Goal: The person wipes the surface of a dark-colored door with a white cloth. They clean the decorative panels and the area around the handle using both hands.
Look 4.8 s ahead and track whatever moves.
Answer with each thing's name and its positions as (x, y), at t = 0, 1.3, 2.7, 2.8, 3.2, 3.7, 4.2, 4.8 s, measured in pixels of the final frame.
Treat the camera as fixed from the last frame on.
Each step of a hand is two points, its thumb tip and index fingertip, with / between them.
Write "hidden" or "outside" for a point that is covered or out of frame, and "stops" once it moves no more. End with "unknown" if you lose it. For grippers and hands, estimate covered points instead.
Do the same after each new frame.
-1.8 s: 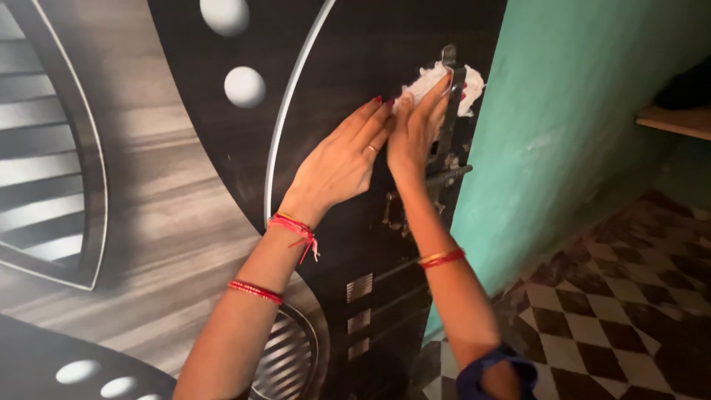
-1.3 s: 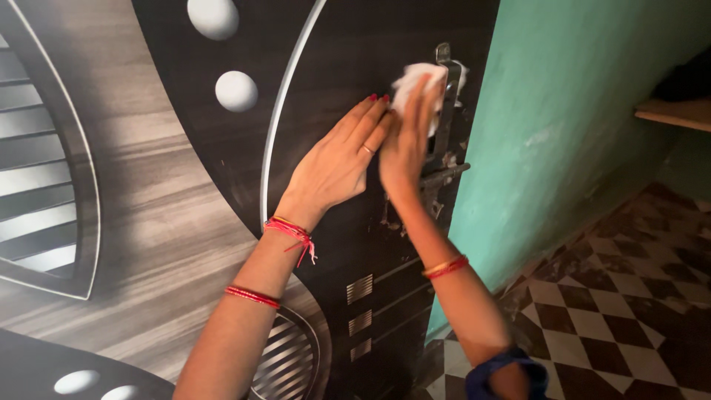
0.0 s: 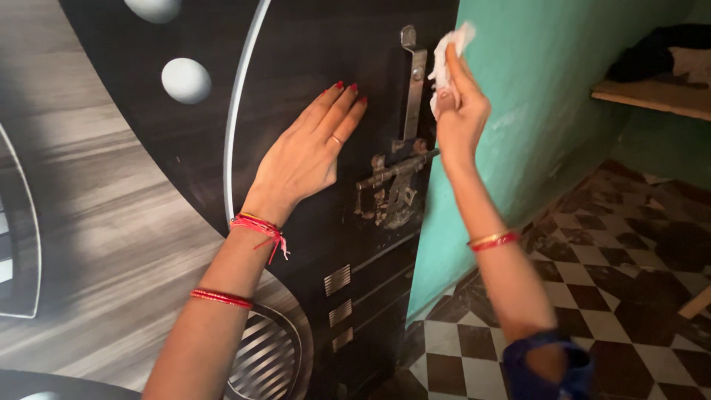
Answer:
white cloth: (448, 64) (324, 90) (329, 145) (316, 162) (108, 74) (303, 206) (144, 109) (253, 196)
left hand: (331, 142)/(359, 98) (345, 153)/(365, 113) (331, 206)/(347, 172) (314, 214)/(333, 181) (185, 130)/(175, 79) (316, 229)/(340, 193) (223, 143)/(208, 80) (275, 219)/(293, 175)
right hand: (440, 98)/(441, 48) (303, 157)/(311, 124) (377, 115)/(371, 101) (374, 115)/(369, 102) (371, 111)/(368, 103) (366, 113)/(368, 104) (362, 116)/(367, 105) (343, 111)/(348, 101)

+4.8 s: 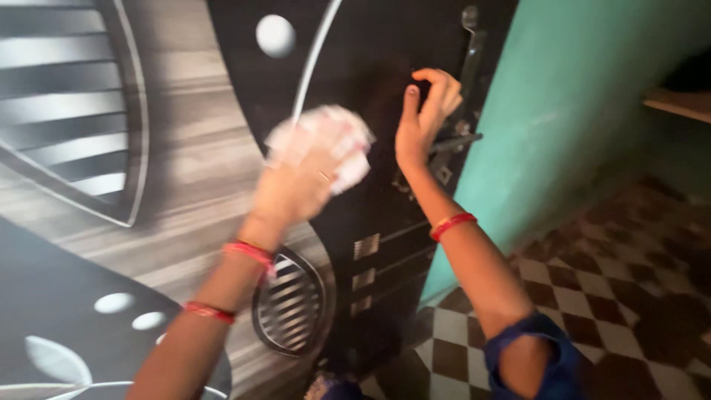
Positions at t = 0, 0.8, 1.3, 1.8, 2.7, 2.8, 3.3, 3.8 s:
white cloth: (320, 148) (265, 190) outside (126, 129) (183, 141) (126, 161) (38, 209) outside
left hand: (335, 172)/(358, 135) (284, 218)/(302, 176) outside (147, 196)/(104, 155) (69, 211)/(40, 174) (65, 210)/(31, 174) outside outside
right hand: (411, 84)/(416, 74) (391, 87)/(396, 76) (375, 80)/(380, 77) (91, 158)/(87, 99) (160, 187)/(152, 130) (123, 206)/(68, 163) (53, 250)/outside outside

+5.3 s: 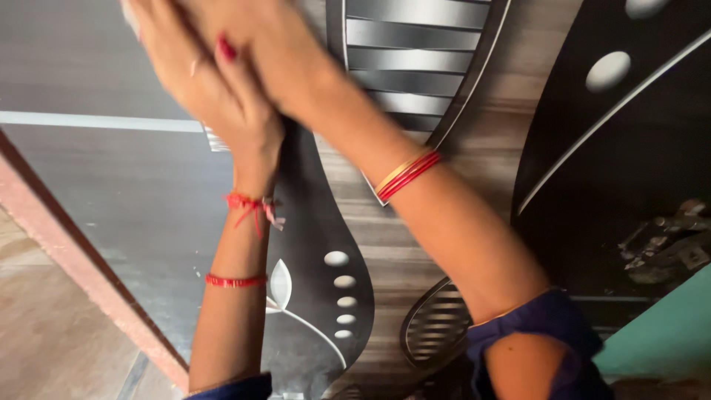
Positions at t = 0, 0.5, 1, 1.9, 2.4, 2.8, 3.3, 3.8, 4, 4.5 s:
white cloth: (136, 16) (252, 182) (474, 191) (614, 142) outside (664, 194) outside (522, 3) (688, 22) (616, 29)
left hand: (229, 44)/(177, 8) (300, 224)/(241, 199) (484, 247)/(466, 197) (604, 222)/(615, 151) outside (611, 227)/(672, 187) (670, 102)/outside (570, 87)/outside (622, 124)/(700, 19) (567, 124)/(605, 25)
right hand: (195, 52)/outside (265, 216)/(219, 192) (437, 211)/(451, 176) (545, 162)/(596, 118) unknown

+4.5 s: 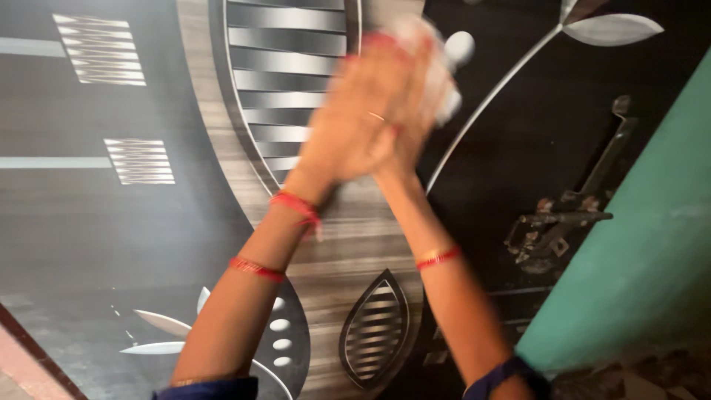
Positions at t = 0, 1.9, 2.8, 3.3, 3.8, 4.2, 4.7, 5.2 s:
white cloth: (409, 69) hidden (217, 207) (225, 111) (197, 124) (174, 135) (222, 58) hidden
left hand: (394, 134)/(397, 66) (38, 40)/outside (251, 246)/(198, 222) (255, 167)/(198, 126) (170, 43)/outside (214, 184)/(146, 151) (263, 108)/(225, 44) unknown
right hand: (358, 94)/(390, 53) (38, 41)/outside (216, 242)/(180, 215) (209, 157)/(172, 114) unknown

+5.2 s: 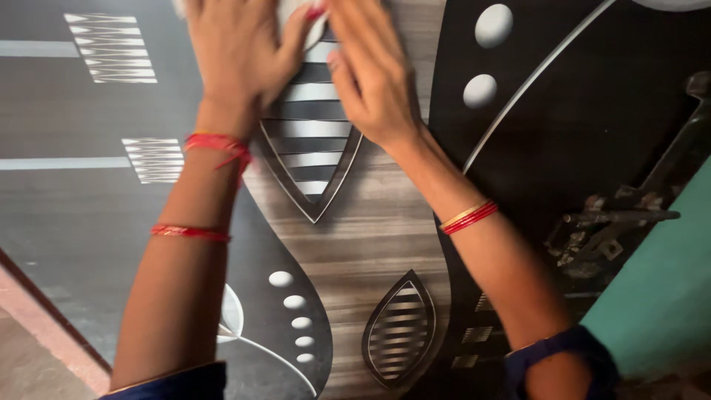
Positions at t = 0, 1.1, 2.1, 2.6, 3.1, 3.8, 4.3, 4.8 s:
white cloth: hidden (343, 152) (339, 173) (434, 243) (301, 128) (324, 197) (496, 164) (541, 166)
right hand: (338, 52)/(329, 1) (348, 79)/(326, 43) (389, 205)/(367, 184) (439, 273)/(448, 248) (355, 165)/(343, 127) (369, 219)/(354, 190) (516, 206)/(530, 172) (499, 172)/(558, 142)

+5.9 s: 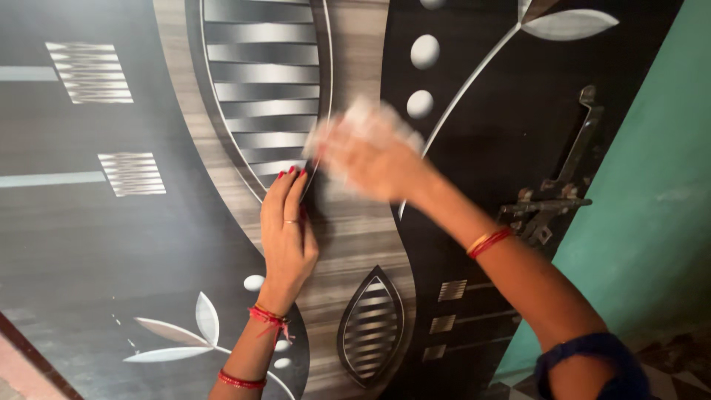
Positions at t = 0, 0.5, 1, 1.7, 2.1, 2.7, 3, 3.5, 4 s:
white cloth: (364, 144) (280, 153) (291, 132) (307, 99) (271, 190) (202, 155) (182, 163) (211, 171) outside
left hand: (301, 215)/(302, 173) (263, 213)/(250, 178) (187, 210)/(161, 176) (205, 222)/(188, 183) (217, 227)/(194, 185) (245, 165)/(217, 120) (240, 164)/(190, 112) (260, 201)/(250, 152) outside
right hand: (347, 170)/(330, 147) (267, 190)/(236, 166) unknown

